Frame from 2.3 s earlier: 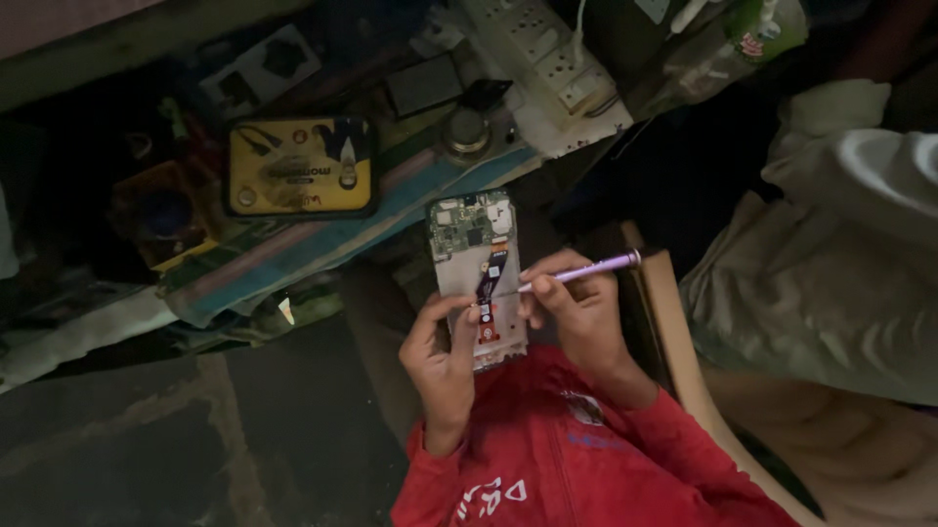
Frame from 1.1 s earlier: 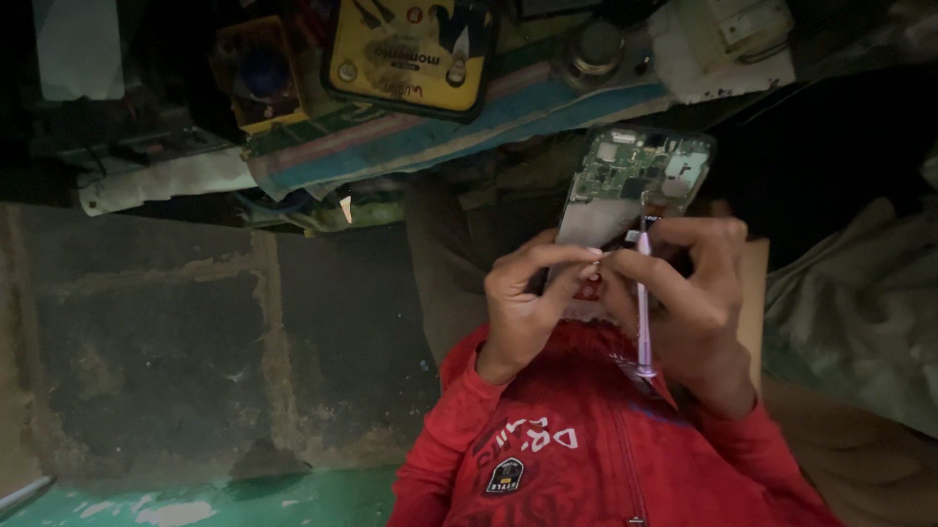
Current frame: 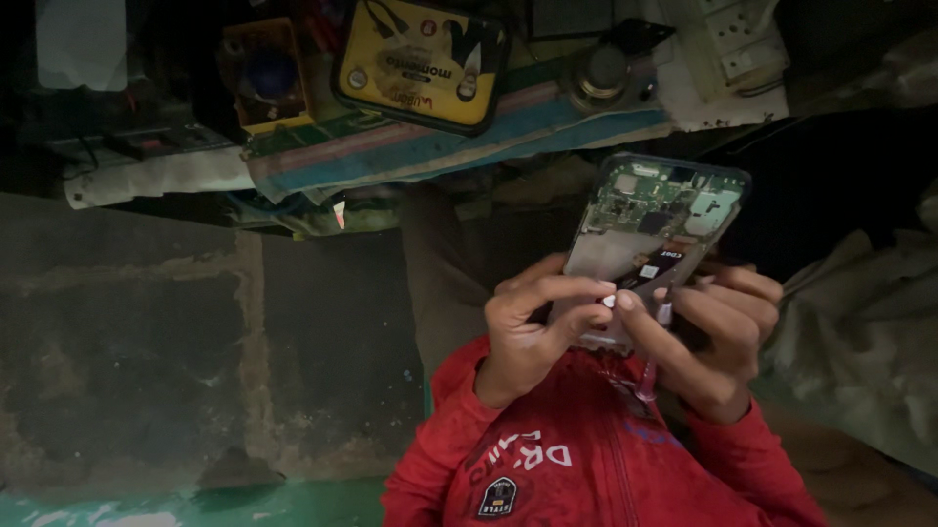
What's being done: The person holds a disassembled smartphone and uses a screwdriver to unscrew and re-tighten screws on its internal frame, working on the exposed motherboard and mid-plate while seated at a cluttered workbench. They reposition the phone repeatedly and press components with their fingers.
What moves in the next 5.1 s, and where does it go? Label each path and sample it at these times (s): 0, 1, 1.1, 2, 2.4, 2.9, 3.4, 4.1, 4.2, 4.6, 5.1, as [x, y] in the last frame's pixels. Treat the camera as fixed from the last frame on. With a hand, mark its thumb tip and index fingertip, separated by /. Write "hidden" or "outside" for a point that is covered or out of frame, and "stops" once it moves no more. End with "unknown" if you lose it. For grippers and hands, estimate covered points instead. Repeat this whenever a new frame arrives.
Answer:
disassembled smartphone frame: [645, 249] [640, 246] [640, 245] [654, 262] [656, 263] [658, 258] [666, 270] [651, 241] [650, 237] [655, 230] [530, 254]
purple precision screwdriver: [658, 331] [669, 329] [666, 328] [686, 359] [678, 364] [679, 360] [686, 367] [675, 333] [676, 327] [677, 329] [562, 297]
green phone motherboard: [665, 202] [661, 197] [661, 196] [679, 219] [678, 221] [683, 215] [689, 225] [670, 183] [670, 176] [673, 169] [535, 204]
left hand: [608, 316]/[603, 284] [600, 304]/[602, 283] [602, 304]/[601, 281] [623, 337]/[616, 309] [631, 348]/[619, 321] [625, 338]/[616, 310] [621, 347]/[615, 321] [607, 312]/[605, 288] [607, 308]/[607, 283] [614, 306]/[614, 278] [519, 273]/[520, 263]
right hand: [611, 315]/[616, 310] [605, 301]/[623, 295] [604, 305]/[624, 298] [619, 339]/[640, 325] [614, 325]/[639, 327] [617, 350]/[638, 325] [615, 342]/[636, 350] [609, 304]/[640, 294] [615, 295]/[644, 283] [624, 294]/[645, 283] [536, 274]/[540, 261]

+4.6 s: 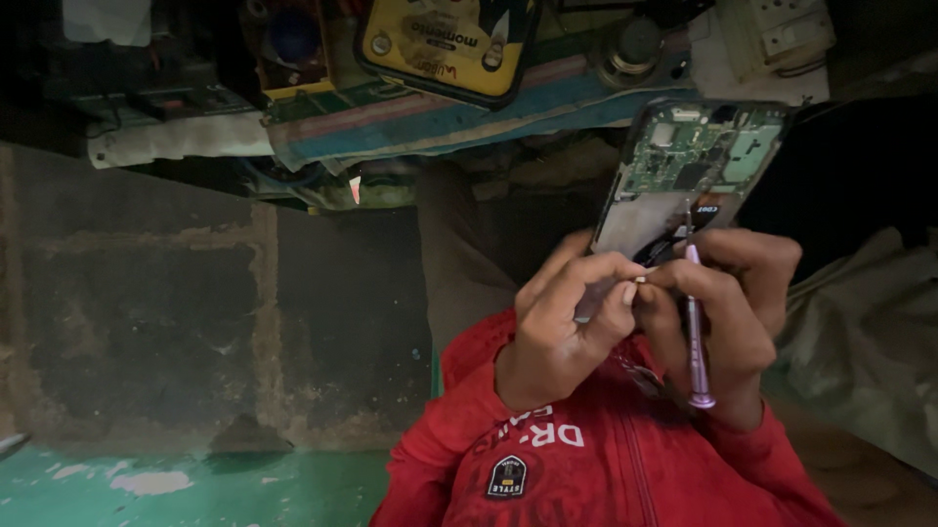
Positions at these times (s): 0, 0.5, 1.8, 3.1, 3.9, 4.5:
disassembled smartphone frame: [679, 212] [546, 235] [502, 244] [561, 285] [550, 231] [546, 217]
purple precision screwdriver: [695, 315] [576, 281] [684, 106] [679, 351] [634, 300] [635, 292]
green phone motherboard: [702, 149] [553, 185] [494, 195] [562, 213] [550, 155] [540, 144]
left hand: [632, 288]/[632, 260] [533, 254]/[534, 244] [496, 263]/[497, 252] [543, 327]/[567, 240] [503, 219]/[581, 191] [506, 200]/[572, 172]
right hand: [642, 278]/[665, 267] [550, 257]/[556, 243] [680, 50]/[672, 33] [664, 311]/[684, 305] [607, 283]/[634, 274] [609, 294]/[615, 264]

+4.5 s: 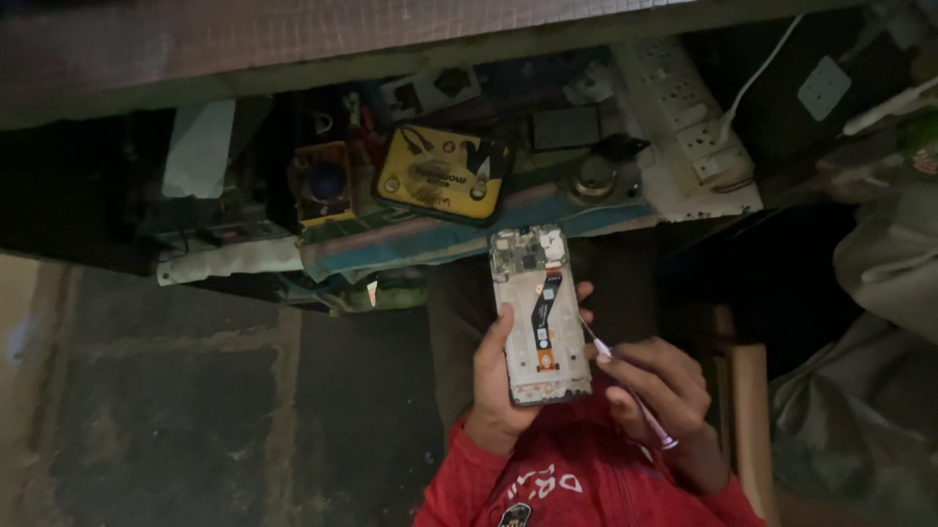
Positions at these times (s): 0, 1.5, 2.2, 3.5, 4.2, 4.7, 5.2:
disassembled smartphone frame: [539, 315] [557, 268] [561, 267] [563, 273] [565, 277] [584, 295] [597, 314]
purple precision screwdriver: [627, 384] [727, 428] [732, 416] [710, 395] [687, 378] [700, 382] [802, 365]
green phone motherboard: [529, 252] [542, 197] [549, 197] [553, 204] [559, 213] [578, 236] [600, 264]
left hand: [502, 301]/[560, 274] [490, 257]/[581, 226] [494, 255]/[584, 227] [500, 260]/[588, 231] [550, 291]/[593, 239] [593, 304]/[585, 281] [605, 326]/[596, 298]
right hand: [603, 386]/[606, 356] [714, 439]/[708, 399] [708, 425]/[806, 419] [686, 399]/[786, 402] [663, 374]/[753, 369] [690, 374]/[778, 359] [784, 374]/[843, 329]

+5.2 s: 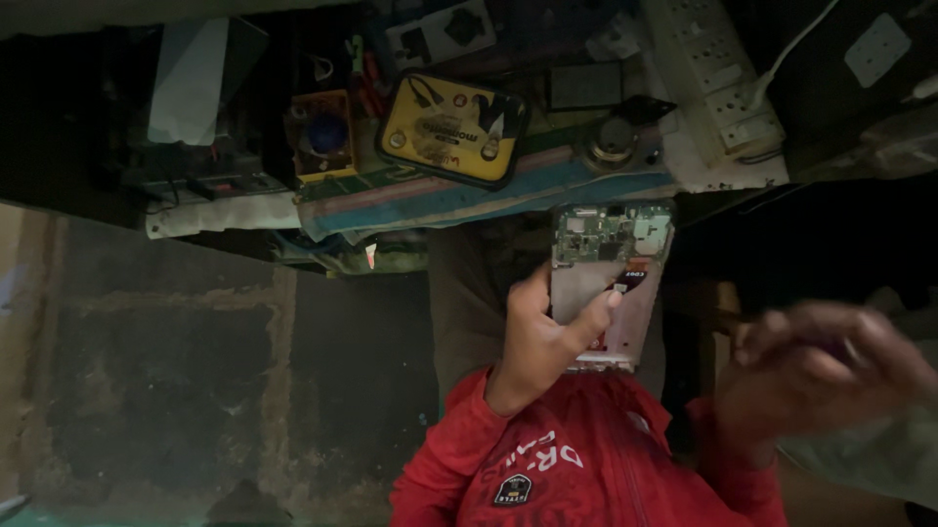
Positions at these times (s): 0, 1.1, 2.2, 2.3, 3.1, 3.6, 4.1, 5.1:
disassembled smartphone frame: [605, 285] [608, 292] [630, 301] [630, 304] [612, 321] [582, 309] [588, 305] [612, 341]
purple precision screwdriver: [813, 344] [700, 286] [702, 298] [702, 303] [687, 312] [835, 329] [747, 372] [805, 393]
green phone motherboard: [613, 234] [617, 241] [644, 245] [645, 249] [623, 264] [569, 250] [572, 243] [611, 274]
left hand: [614, 298]/[605, 269] [620, 302]/[614, 277] [639, 305]/[606, 248] [641, 307]/[607, 250] [618, 304]/[598, 273] [572, 286]/[569, 244] [566, 279]/[557, 189] [546, 263]/[625, 240]
right hand: [794, 353]/[859, 310] [634, 274]/[668, 263] [649, 294]/[641, 278] [647, 295]/[641, 281] [639, 304]/[630, 288] outside/[931, 382] [771, 408]/[738, 357] [755, 397]/[776, 355]

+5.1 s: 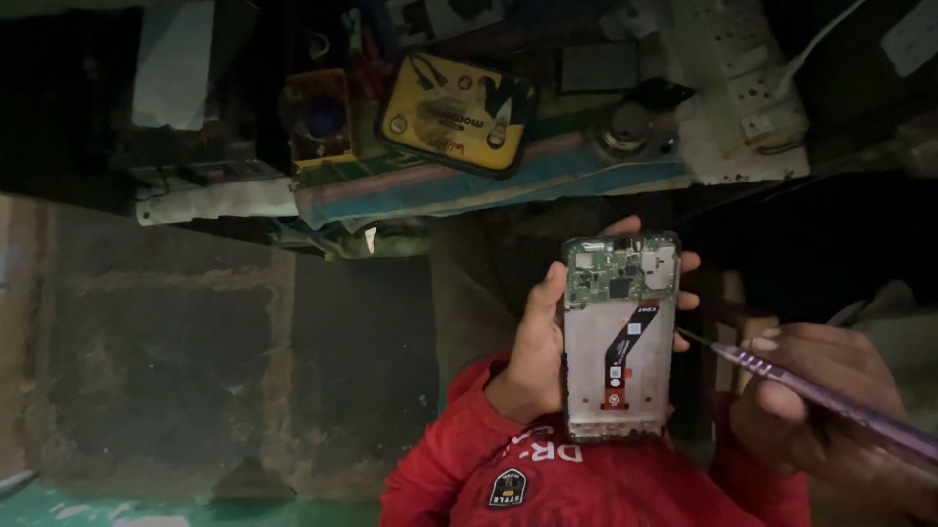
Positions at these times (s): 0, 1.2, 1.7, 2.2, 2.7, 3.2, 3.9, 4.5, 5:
purple precision screwdriver: [813, 392] [643, 345] [634, 342] [629, 335] [657, 356] [643, 358] [689, 346] [628, 347] [677, 236]
green phone motherboard: [620, 268] [615, 272] [610, 275] [602, 272] [612, 282] [679, 334] [595, 340] [597, 343] [615, 267]
left hand: [552, 256]/[634, 232] [552, 267]/[623, 237] [547, 270]/[622, 241] [545, 273]/[610, 234] [548, 272]/[620, 250] [566, 273]/[624, 255] [598, 285]/[599, 223] [553, 242]/[623, 223] [587, 280]/[625, 229]
right hand: [761, 395]/[785, 353] [652, 367]/[655, 341] [639, 357]/[645, 333] [641, 357]/[640, 340] [672, 374]/[667, 347] [656, 386]/[664, 380] [652, 376]/[685, 333] [654, 356]/[643, 324] [663, 259]/[672, 237]

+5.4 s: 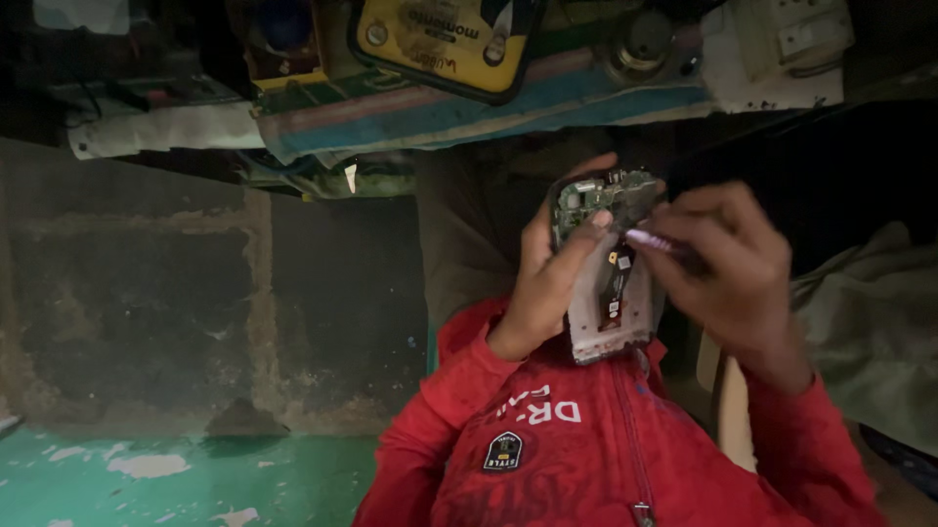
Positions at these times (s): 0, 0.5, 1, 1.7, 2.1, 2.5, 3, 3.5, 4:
disassembled smartphone frame: [607, 269] [608, 270] [606, 270] [597, 265] [590, 267] [577, 260] [528, 258] [527, 253] [540, 253]
purple precision screwdriver: [655, 243] [630, 242] [631, 256] [674, 258] [814, 135] [795, 100] [636, 110] [703, 58] [678, 147]
green phone motherboard: [608, 203] [606, 211] [608, 216] [616, 239] [758, 117] [742, 89] [615, 95] [657, 46] [651, 50]
left hand: [605, 217]/[608, 163] [613, 225]/[613, 173] [613, 232]/[610, 176] [608, 245]/[603, 175] [579, 208]/[598, 158] [564, 202]/[580, 154] [511, 204]/[521, 157] [510, 201]/[519, 157] [490, 185]/[538, 152]
right hand: [639, 243]/[658, 217] [637, 248]/[649, 225] [631, 260]/[644, 238] [656, 248]/[681, 232] [761, 143]/[786, 164] [763, 95]/[765, 81] [607, 113]/[616, 116] [672, 44]/[678, 49] [653, 134]/[660, 158]

